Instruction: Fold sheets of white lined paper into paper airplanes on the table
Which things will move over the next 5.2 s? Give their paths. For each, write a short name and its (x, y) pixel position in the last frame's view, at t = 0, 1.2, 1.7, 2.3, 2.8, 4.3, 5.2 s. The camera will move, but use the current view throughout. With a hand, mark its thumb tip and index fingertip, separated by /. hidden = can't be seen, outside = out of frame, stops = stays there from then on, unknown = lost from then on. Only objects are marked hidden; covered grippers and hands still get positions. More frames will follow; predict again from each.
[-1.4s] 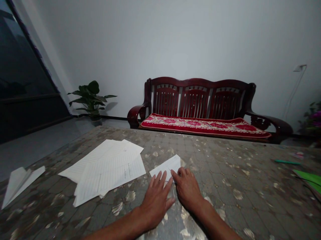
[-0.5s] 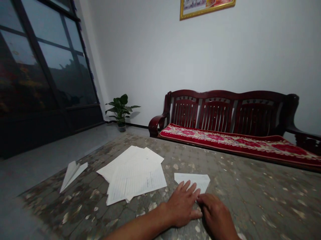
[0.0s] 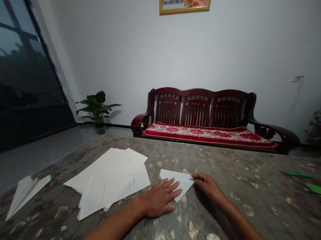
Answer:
left hand: (175, 210)/(182, 191) (177, 204)/(183, 195) (177, 201)/(183, 195) (169, 179)/(174, 175) (168, 180)/(170, 182) (172, 189)/(170, 186) (177, 203)/(176, 182)
right hand: (195, 182)/(190, 180) (192, 176)/(186, 178) (188, 182)/(186, 183) (187, 182)/(186, 185) (189, 183)/(186, 185) (193, 190)/(190, 190) (196, 188)/(192, 190)

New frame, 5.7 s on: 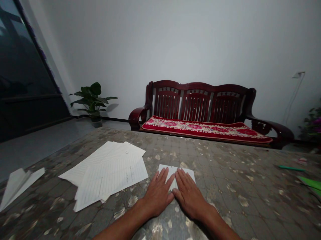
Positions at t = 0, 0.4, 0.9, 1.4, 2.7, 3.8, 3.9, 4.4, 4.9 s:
folded white lined paper: (176, 177) (173, 178) (177, 175) (174, 169) (173, 162) (176, 170) stops
left hand: (173, 194)/(174, 175) (168, 188)/(165, 171) (179, 188)/(174, 172) (174, 185)/(179, 176) (170, 162)/(169, 160) (165, 179)/(172, 175) (166, 178)/(171, 176) (167, 174)/(167, 178) (166, 173)/(164, 177)
right hand: (173, 190)/(175, 174) (180, 186)/(183, 171) (182, 182)/(184, 169) (183, 180)/(180, 177) (184, 176)/(186, 160) (188, 179)/(181, 176) (187, 178)/(182, 176) (188, 174)/(186, 176) (191, 173)/(191, 176)

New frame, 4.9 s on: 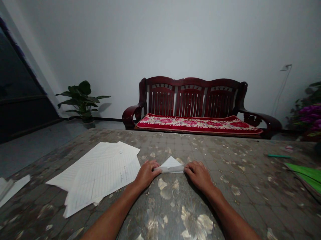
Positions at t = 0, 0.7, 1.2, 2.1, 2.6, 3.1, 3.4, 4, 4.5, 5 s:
left hand: (161, 170)/(160, 174) (161, 170)/(159, 173) (161, 170)/(158, 173) (159, 168)/(155, 171) (159, 169)/(155, 171) (155, 168)/(160, 156) (166, 174)/(174, 170) (169, 175)/(175, 170) (176, 190)/(178, 171) (177, 187)/(176, 168)
right hand: (186, 168)/(186, 171) (192, 171)/(191, 172) (188, 170)/(189, 173) (188, 169)/(190, 171) (188, 169)/(191, 172) (189, 169)/(191, 168) stops

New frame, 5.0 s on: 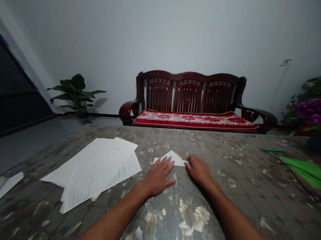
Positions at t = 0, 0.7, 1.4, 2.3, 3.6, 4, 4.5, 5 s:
folded white lined paper: (173, 159) (170, 157) (170, 158) (169, 158) (172, 154) (173, 156) (170, 158) (167, 164)
left hand: (175, 181)/(175, 163) (169, 175)/(173, 161) (165, 174)/(165, 159) (160, 171)/(158, 157) (165, 161)/(167, 158) (166, 161)/(167, 159) (161, 157)/(161, 158) (159, 159)/(163, 157)
right hand: (187, 163)/(188, 161) (168, 177)/(170, 161) (173, 176)/(178, 162) (171, 176)/(172, 160) (187, 163)/(190, 149) (186, 158)/(185, 155) (185, 163)/(186, 153) (186, 173)/(176, 162)

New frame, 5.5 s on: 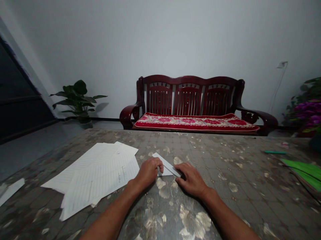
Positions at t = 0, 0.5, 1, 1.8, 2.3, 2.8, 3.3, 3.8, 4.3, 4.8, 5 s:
folded white lined paper: (167, 167) (169, 165) (168, 163) (170, 163) (168, 162) (167, 161) (166, 159) (166, 158) (169, 157) (170, 158) (169, 160)
left hand: (154, 170)/(161, 173) (171, 177)/(173, 173) (175, 178)/(176, 173) (169, 171)/(172, 169) (170, 171)/(172, 170) (173, 174)/(175, 173) (176, 171)/(177, 172) (177, 170)/(175, 171) (176, 169)/(175, 170) (175, 172)/(179, 172) (175, 178)/(181, 173)
right hand: (178, 179)/(173, 170) (183, 170)/(178, 160) (183, 168)/(178, 159) (183, 173)/(179, 176) (183, 176)/(180, 180) (180, 173)/(179, 175) (183, 174)/(181, 174) (182, 171)/(181, 173) (183, 171)/(179, 163) (183, 169)/(179, 160) (184, 169)/(180, 159)

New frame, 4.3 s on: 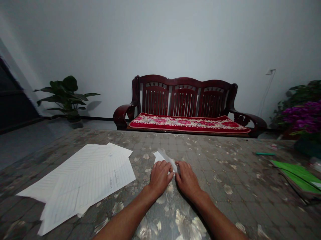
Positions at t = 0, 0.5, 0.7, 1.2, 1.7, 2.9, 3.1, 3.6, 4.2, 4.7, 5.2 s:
folded white lined paper: (165, 159) (165, 161) (164, 163) (163, 163) (162, 163) (161, 178) (165, 174) (172, 170) (172, 166) stops
left hand: (172, 172)/(170, 172) (171, 174)/(175, 174) (171, 181)/(177, 176) (172, 184)/(177, 173) (172, 186)/(176, 175) (164, 178)/(164, 169) (166, 171)/(165, 169) (170, 171)/(171, 172) (162, 180)/(164, 180) (161, 181)/(161, 182) (159, 179)/(159, 182)
right hand: (179, 173)/(175, 165) (179, 172)/(175, 162) (180, 172)/(176, 162) (179, 172)/(177, 163) (181, 174)/(176, 172) (175, 175)/(173, 176) (176, 171)/(178, 159) (179, 170)/(175, 167) (175, 180)/(168, 175) (172, 182)/(167, 181) (168, 177)/(168, 180)

